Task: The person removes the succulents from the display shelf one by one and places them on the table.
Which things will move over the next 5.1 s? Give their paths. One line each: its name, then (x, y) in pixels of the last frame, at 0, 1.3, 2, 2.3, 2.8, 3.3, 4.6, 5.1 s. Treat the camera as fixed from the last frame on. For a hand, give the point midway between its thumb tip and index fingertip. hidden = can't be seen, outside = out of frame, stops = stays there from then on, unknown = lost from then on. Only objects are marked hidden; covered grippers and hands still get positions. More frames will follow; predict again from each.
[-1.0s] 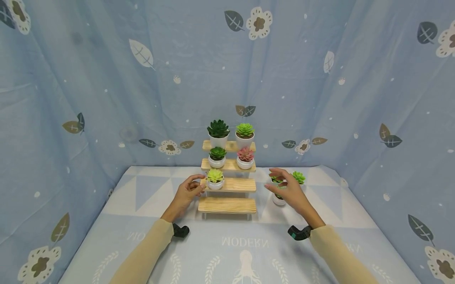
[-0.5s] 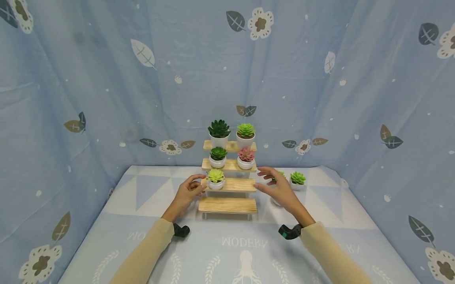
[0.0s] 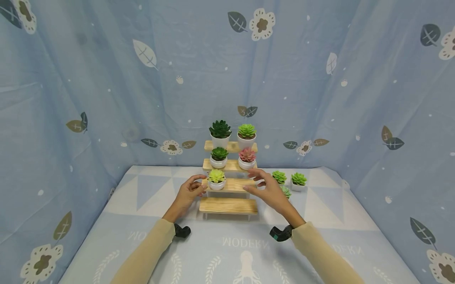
yellow-green succulent in white pot: (217, 180) (217, 180) (216, 179) (217, 180) (216, 180) (216, 179) (224, 179) (231, 179)
right hand: (244, 179) (225, 177) (217, 178) (215, 177) (215, 178) (213, 179) (220, 178) (228, 177)

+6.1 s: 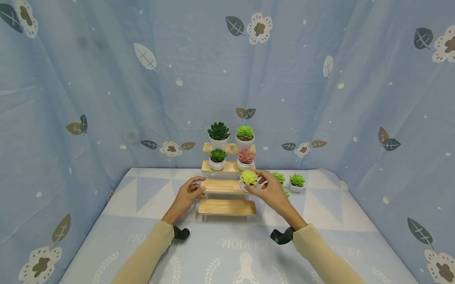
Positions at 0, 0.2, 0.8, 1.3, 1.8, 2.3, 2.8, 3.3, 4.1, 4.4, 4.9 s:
yellow-green succulent in white pot: (249, 180) (254, 180) (264, 184) (273, 185) (283, 188) (293, 189) (300, 194) (302, 197) (300, 200) stops
right hand: (246, 179) (251, 179) (261, 182) (272, 184) (282, 186) (292, 189) (299, 193) (302, 196) stops

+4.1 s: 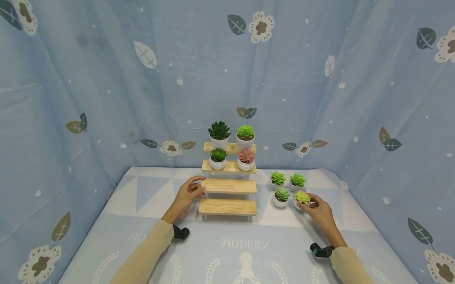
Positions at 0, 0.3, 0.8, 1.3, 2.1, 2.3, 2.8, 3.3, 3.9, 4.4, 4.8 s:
right hand: (301, 199) (301, 200) (303, 197) (302, 186) (280, 175) (273, 171) (257, 166) (249, 161) (245, 159) stops

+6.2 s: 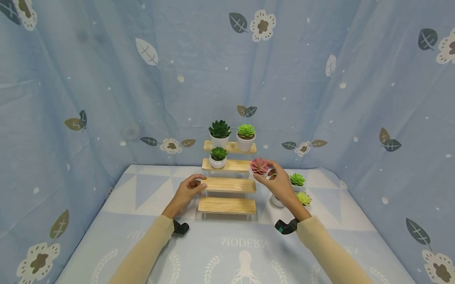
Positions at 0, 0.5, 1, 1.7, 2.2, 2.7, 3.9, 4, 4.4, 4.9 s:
pink succulent in white pot: (259, 169) (264, 174) (269, 179) (277, 188) (281, 195) (285, 202) (289, 215) stops
right hand: (256, 169) (260, 173) (265, 179) (273, 188) (277, 194) (281, 201) (284, 214) stops

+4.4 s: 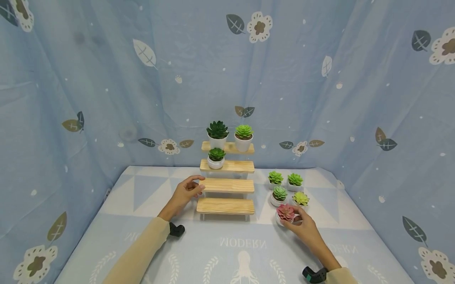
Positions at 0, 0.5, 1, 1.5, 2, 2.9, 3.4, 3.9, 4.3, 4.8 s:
right hand: (282, 214) (283, 216) (283, 213) (283, 194) (267, 177) (236, 165) (225, 161) (218, 160) (216, 158) (213, 158)

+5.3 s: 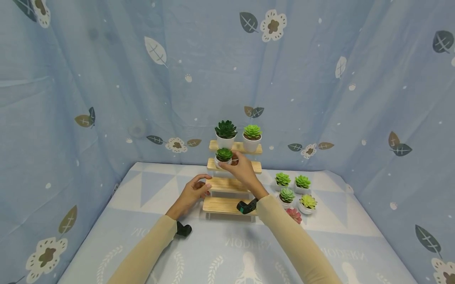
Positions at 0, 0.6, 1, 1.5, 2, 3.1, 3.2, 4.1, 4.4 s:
small dark green succulent in round white pot: (224, 158) (227, 160) (233, 161) (238, 164) (242, 166) (254, 170) (255, 171) (270, 179) (275, 183)
right hand: (221, 158) (224, 158) (231, 159) (234, 161) (239, 164) (251, 169) (252, 169) (267, 177) (271, 180)

